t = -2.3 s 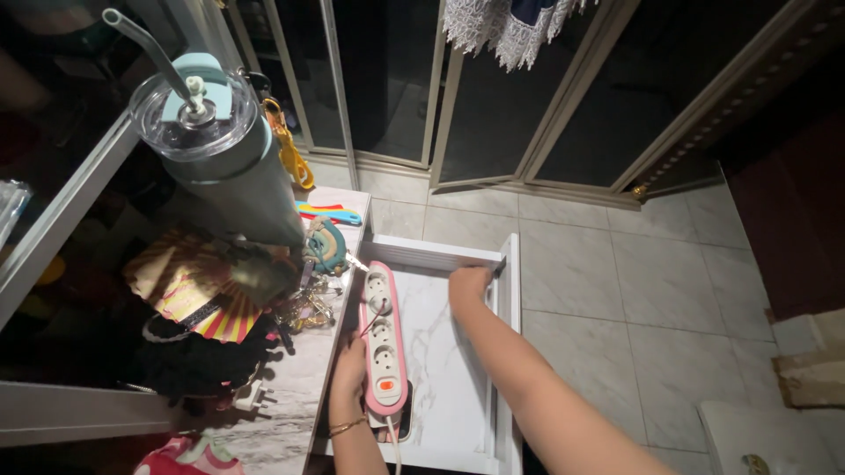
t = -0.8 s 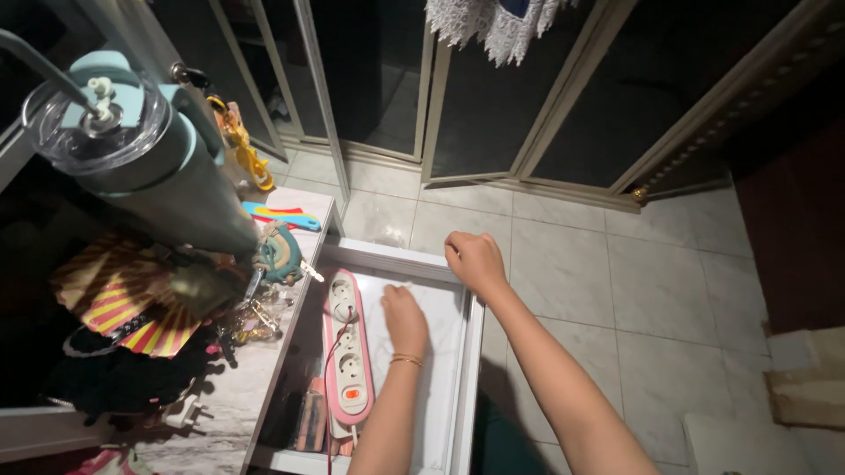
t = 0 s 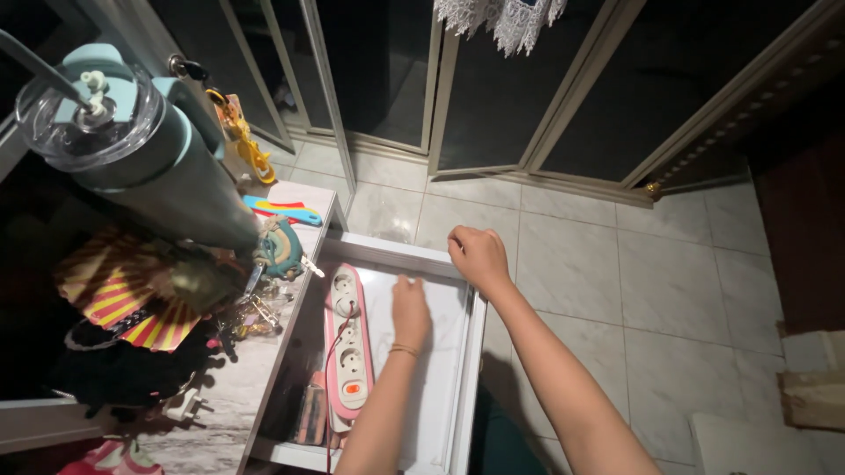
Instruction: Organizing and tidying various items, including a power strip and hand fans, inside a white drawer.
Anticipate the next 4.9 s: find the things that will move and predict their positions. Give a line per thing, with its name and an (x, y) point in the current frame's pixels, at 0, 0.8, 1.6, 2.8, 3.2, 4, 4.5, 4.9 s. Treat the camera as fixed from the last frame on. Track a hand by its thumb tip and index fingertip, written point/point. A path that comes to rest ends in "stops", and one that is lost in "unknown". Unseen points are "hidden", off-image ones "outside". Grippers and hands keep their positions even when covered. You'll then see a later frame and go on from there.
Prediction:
crumpled white tissue: (411, 280) hidden hidden (413, 316) (399, 327) hidden hidden (390, 292)
left hand: (417, 288)/(416, 282) (450, 342)/(449, 343) (420, 450)/(426, 447) (406, 318)/(411, 312) (402, 346)/(407, 343) (397, 311)/(394, 302) (396, 313)/(393, 304) (398, 292)/(395, 288)

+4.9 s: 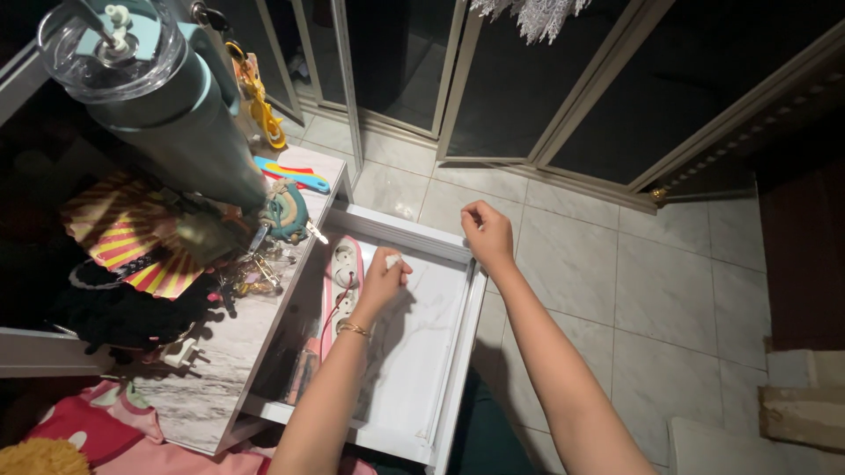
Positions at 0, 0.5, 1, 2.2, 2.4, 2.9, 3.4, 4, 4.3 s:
pink and white power strip: (341, 302) (341, 302) (341, 302) (341, 302) (341, 302) (341, 302) (344, 317) (368, 322) (400, 330)
crumpled white tissue: (392, 263) (405, 274) (418, 286) (415, 300) (415, 302) (357, 285) (365, 297) (393, 314) (414, 269)
left hand: (400, 263)/(398, 259) (411, 286)/(399, 279) (422, 296)/(421, 292) (431, 329)/(433, 326) (415, 300)/(415, 302) (353, 291)/(351, 284) (323, 315)/(318, 309) (345, 317)/(343, 311) (376, 324)/(379, 307)
right hand: (464, 214)/(464, 214) (463, 214)/(464, 213) (463, 214)/(463, 213) (439, 238)/(441, 237) (405, 267)/(400, 265) (357, 284)/(348, 280) (363, 300)/(363, 297) (397, 319)/(394, 312) (412, 272)/(409, 268)

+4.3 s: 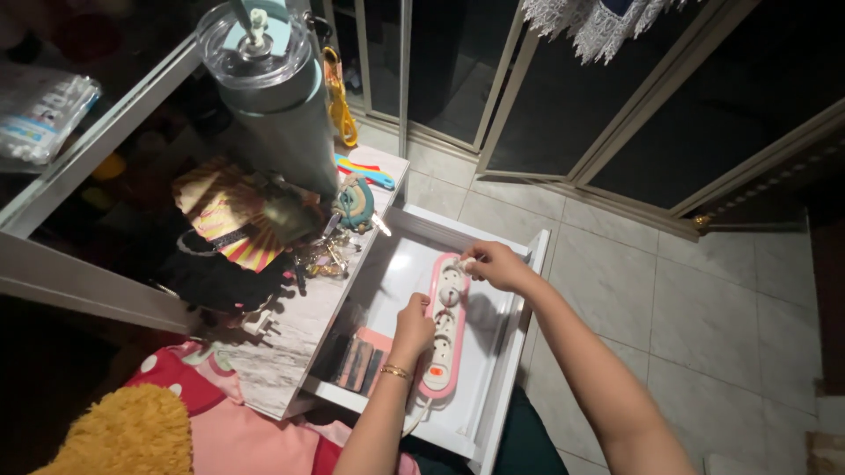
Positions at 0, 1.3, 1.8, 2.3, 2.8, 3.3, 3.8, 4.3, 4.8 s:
pink and white power strip: (445, 326) (476, 338) (464, 339) (469, 338) (475, 337) (466, 300) stops
crumpled white tissue: (467, 265) (467, 244) (439, 307) (441, 319) (469, 224) (464, 138) (483, 120) (490, 119) (498, 109)
left hand: (425, 317)/(428, 301) (448, 348)/(451, 341) (425, 424)/(419, 415) unknown
right hand: (466, 268)/(463, 265) (468, 244)/(463, 239) (448, 303)/(444, 301) (446, 318)/(446, 317) (469, 227)/(463, 221) (467, 137)/(463, 131) (483, 121)/(482, 118) (490, 120)/(490, 117) (498, 111)/(498, 107)

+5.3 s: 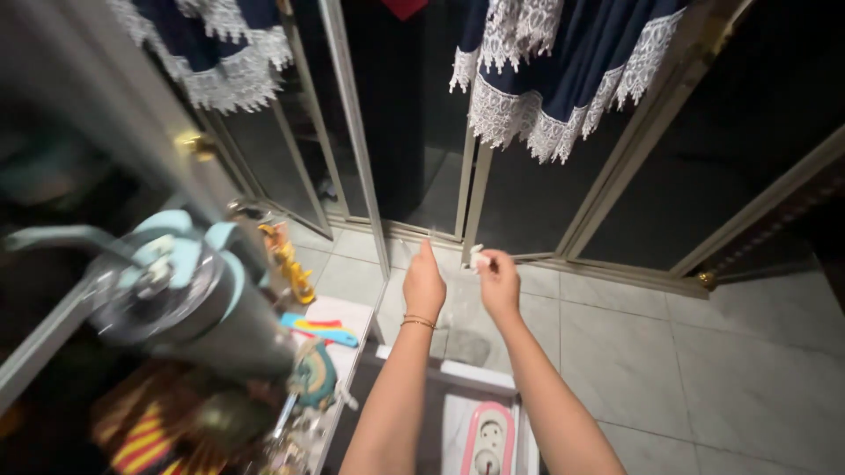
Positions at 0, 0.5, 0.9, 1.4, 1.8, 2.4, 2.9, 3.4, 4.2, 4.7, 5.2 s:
crumpled white tissue: (478, 259) (514, 231) (426, 379) outside hidden hidden hidden hidden hidden hidden hidden
clear plastic bag with scraps: (458, 323) outside hidden outside outside outside outside outside outside outside outside
left hand: (430, 271)/(428, 251) (356, 314)/(356, 304) outside outside outside outside outside outside (319, 456)/(331, 432) outside outside
right hand: (481, 263)/(483, 257) (520, 235)/(518, 226) (438, 380)/(426, 367) outside (387, 472)/(387, 465) outside/(379, 418) (329, 466)/(334, 444) (410, 406)/(428, 395) (449, 397)/(448, 395) (446, 451)/(445, 411) (429, 381)/(430, 373)

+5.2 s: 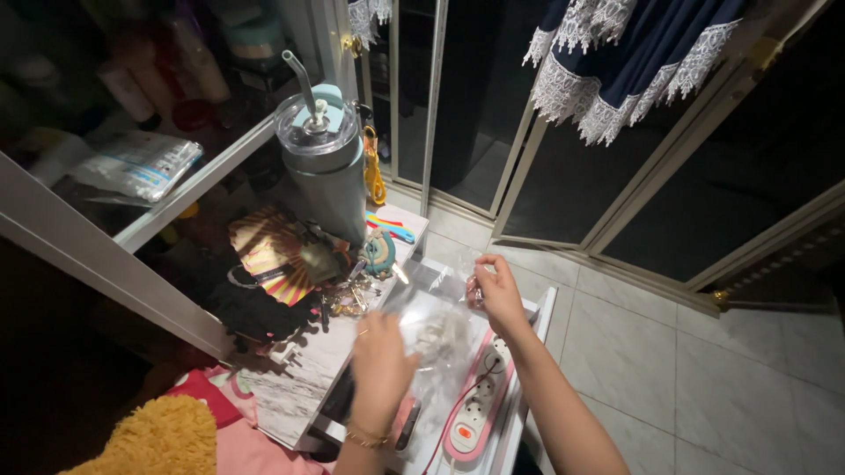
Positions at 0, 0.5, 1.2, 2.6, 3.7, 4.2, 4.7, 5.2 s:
clear plastic bag with scraps: (436, 327) (449, 333) (437, 346) (466, 242) (563, 365) hidden hidden hidden
small olive-green object: (321, 259) (321, 259) (321, 259) (321, 259) (321, 259) (321, 259) (290, 256) (245, 225)
left hand: (414, 350)/(393, 327) (397, 352)/(394, 339) (410, 321)/(418, 300) (444, 295)/(422, 236) (440, 319)/(406, 278) (314, 305)/(281, 284) (292, 312)/(272, 301) (290, 311)/(278, 299)
right hand: (477, 267)/(477, 263) (490, 244)/(490, 245) (480, 315)/(467, 298) (524, 266)/(519, 242) (588, 376)/(601, 364) (414, 271)/(405, 259) (288, 263)/(299, 249) (245, 233)/(257, 223)

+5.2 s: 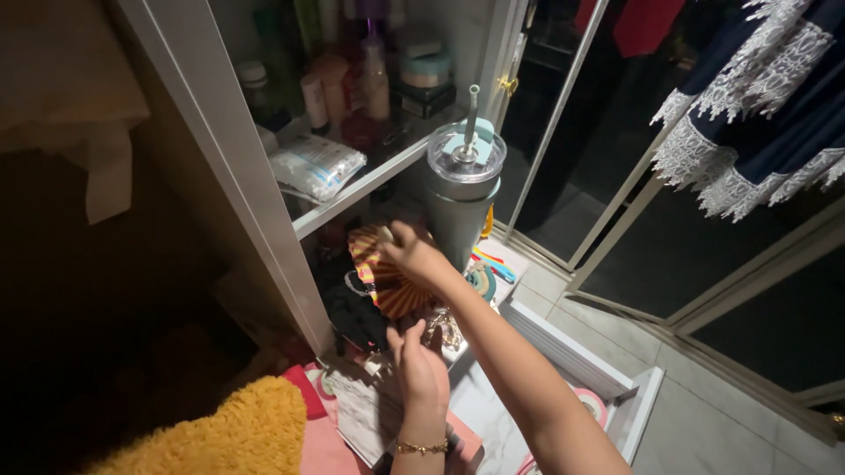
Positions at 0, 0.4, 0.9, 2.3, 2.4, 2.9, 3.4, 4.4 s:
red and yellow fan-patterned packets: (392, 270) (384, 275) (490, 298) (544, 349) (542, 349) (551, 345) (560, 350) (549, 357)
small olive-green object: (387, 235) (394, 230) (546, 283) (590, 366) (590, 370) (589, 390) hidden hidden
left hand: (418, 325)/(400, 309) (425, 324)/(398, 313) (481, 336)/(438, 306) (522, 330)/(520, 324) (523, 329)/(520, 323) (510, 329)/(518, 319) (528, 345)/(537, 321) (531, 358)/(531, 326)
right hand: (386, 243)/(395, 235) (393, 239)/(399, 226) (536, 280)/(535, 269) (583, 356)/(585, 357) (581, 360)/(584, 359) (599, 359)/(589, 353) (614, 336)/(606, 331) (582, 329)/(582, 325)

